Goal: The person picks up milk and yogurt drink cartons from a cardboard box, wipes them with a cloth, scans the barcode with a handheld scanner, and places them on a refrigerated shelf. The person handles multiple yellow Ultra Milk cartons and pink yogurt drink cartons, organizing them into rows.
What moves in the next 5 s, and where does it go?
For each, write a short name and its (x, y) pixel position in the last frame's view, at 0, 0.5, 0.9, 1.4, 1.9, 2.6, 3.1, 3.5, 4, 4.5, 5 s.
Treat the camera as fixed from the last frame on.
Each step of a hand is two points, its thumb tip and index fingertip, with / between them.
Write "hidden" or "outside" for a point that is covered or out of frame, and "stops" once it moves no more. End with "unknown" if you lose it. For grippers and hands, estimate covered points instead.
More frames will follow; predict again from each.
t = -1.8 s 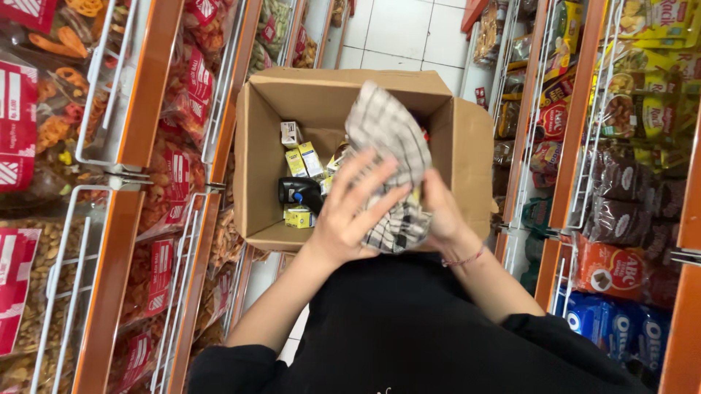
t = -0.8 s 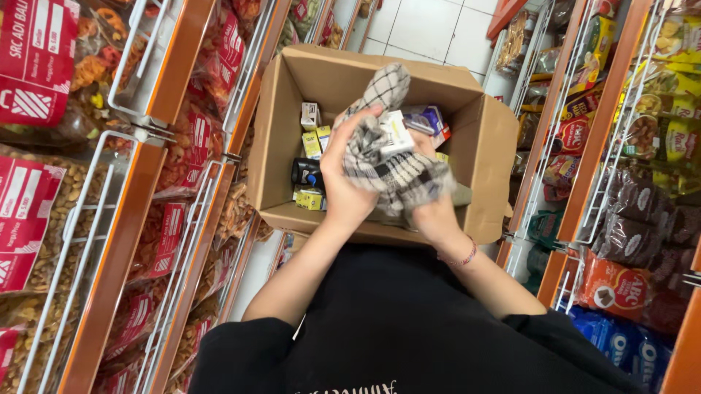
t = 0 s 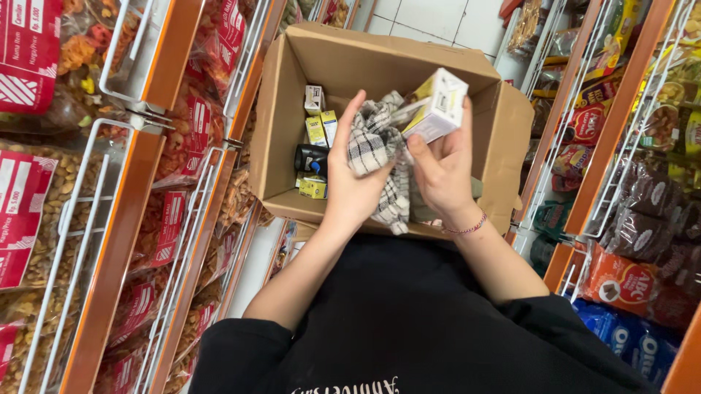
black and white checkered cloth: (378, 151) (386, 134) (361, 120) stops
yellow Ultra Milk carton: (436, 106) (441, 109) (411, 118) (413, 127) (440, 112) (431, 93) (427, 92) (394, 102) (282, 200) outside outside
black handheld barcode scanner: (311, 160) (311, 160) (316, 161) (320, 161) (319, 134) (409, 203) (368, 163) (314, 151) hidden hidden hidden
left hand: (397, 156)/(365, 93) (381, 113)/(359, 71) (366, 194)/(335, 162) (334, 165)/(311, 125) (367, 226)/(353, 151) (420, 254)/(406, 206) (383, 214)/(360, 176) (339, 174)/(313, 155) (286, 276)/(227, 209) outside outside
right hand: (410, 139)/(450, 88) (459, 115)/(470, 91) (444, 134)/(412, 118) (438, 123)/(405, 129) (471, 109)/(416, 109) (456, 84)/(411, 79) (450, 83)/(410, 89) (403, 127)/(390, 99) (308, 235)/(279, 191) outside outside

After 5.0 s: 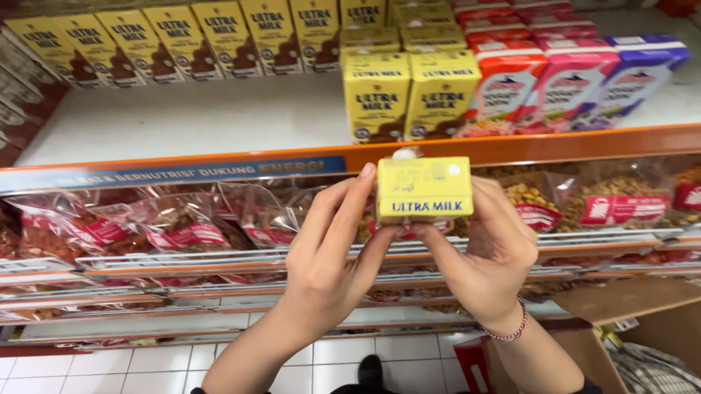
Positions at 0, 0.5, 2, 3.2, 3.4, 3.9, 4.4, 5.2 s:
yellow Ultra Milk carton: (424, 192) (395, 126) (382, 91) (374, 93) stops
left hand: (391, 225)/(368, 168) (368, 170)/(361, 115) (364, 138)/(349, 65) (521, 284)/(539, 262) (627, 332)/(657, 316) (664, 386)/(663, 377) outside outside
right hand: (418, 221)/(444, 179) (393, 166)/(415, 128) (396, 124)/(417, 78) (530, 232)/(548, 209) (634, 294)/(658, 270) outside outside outside

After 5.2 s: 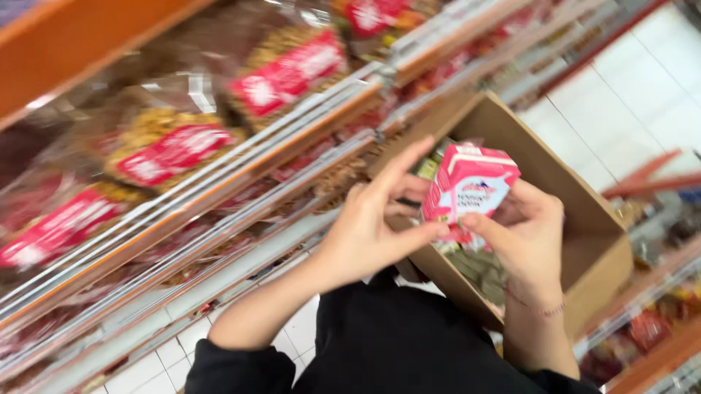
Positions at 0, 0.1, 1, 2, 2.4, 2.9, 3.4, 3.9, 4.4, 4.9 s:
pink strawberry yogurt drink carton: (469, 190) (428, 191) outside outside outside outside outside outside outside outside
left hand: (441, 233)/(427, 140) (404, 237)/(387, 148) outside outside outside outside outside outside outside outside
right hand: (462, 216)/(471, 180) (431, 217)/(439, 168) (20, 118)/outside outside outside outside outside outside outside outside

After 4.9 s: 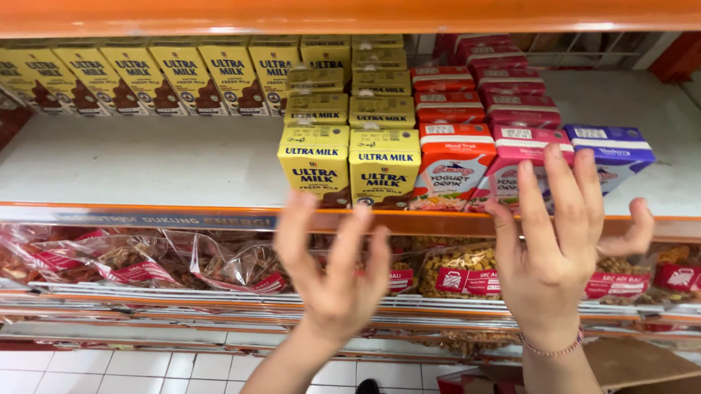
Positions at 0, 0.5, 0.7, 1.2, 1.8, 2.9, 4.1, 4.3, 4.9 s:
left hand: (375, 226)/(359, 208) (575, 383)/(609, 368) outside outside outside outside outside outside outside
right hand: (497, 206)/(522, 170) (598, 342)/(629, 329) outside outside outside outside outside outside outside

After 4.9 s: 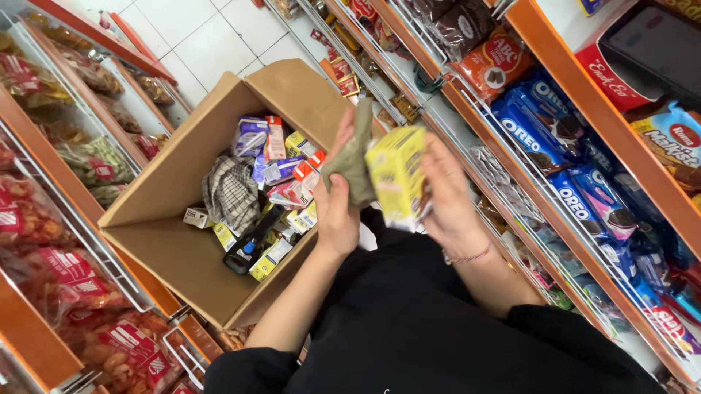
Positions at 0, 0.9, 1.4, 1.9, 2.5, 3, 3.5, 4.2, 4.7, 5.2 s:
black and white checkered cloth: (231, 194) (231, 194) (231, 194) (228, 173) (235, 142) (170, 153) (179, 177) (178, 204) (196, 178) (224, 197)
yellow Ultra Milk carton: (399, 177) (438, 139) (389, 125) (308, 129) (269, 105) hidden hidden (212, 159) (222, 123) (195, 140)
olive green cloth: (353, 156) (359, 204) (333, 197) (315, 191) stops
left hand: (340, 177)/(354, 138) (350, 210)/(360, 181) (310, 193)/(325, 167) (244, 188)/(212, 174) (252, 173)/(210, 131) (257, 150)/(197, 120) (222, 184)/(176, 166) (195, 185)/(130, 184) (242, 179)/(176, 168) (233, 200)/(160, 176)
right hand: (426, 157)/(407, 140) (459, 155)/(409, 110) (353, 147)/(369, 100) (322, 127)/(300, 121) (270, 96)/(244, 99) (260, 124)/(234, 119) (285, 169)/(238, 165) (237, 165)/(226, 143) (253, 157)/(208, 132) (203, 173)/(190, 108)

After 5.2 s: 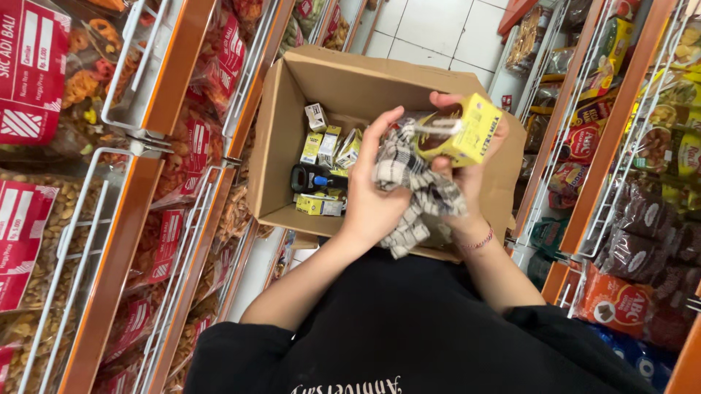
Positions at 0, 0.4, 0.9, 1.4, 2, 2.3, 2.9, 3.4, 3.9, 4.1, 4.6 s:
black and white checkered cloth: (411, 181) (387, 126) (371, 131) stops
black handheld barcode scanner: (314, 181) (314, 181) (312, 178) (328, 97) (298, 153) (352, 186) (387, 203) (349, 158) (276, 212) hidden hidden
yellow Ultra Milk carton: (458, 131) (470, 116) (431, 134) (436, 130) (425, 132) (425, 125) (431, 118) (428, 123) (383, 146) (328, 172) outside
left hand: (404, 184)/(399, 115) (402, 126)/(366, 72) (358, 198)/(355, 179) (288, 155)/(279, 136) (383, 201)/(364, 173) (379, 223)/(369, 194) (377, 231)/(369, 202) (346, 198)/(329, 163) (359, 195)/(340, 152) (329, 243)/(279, 176) outside
right hand: (437, 162)/(479, 105) (455, 118)/(503, 97) (427, 133)/(451, 107) (437, 130)/(458, 104) (429, 127)/(438, 107) (430, 120)/(437, 103) (438, 110)/(444, 96) (433, 116)/(444, 97) (399, 158)/(379, 112) (355, 193)/(334, 113) outside/(4, 319)

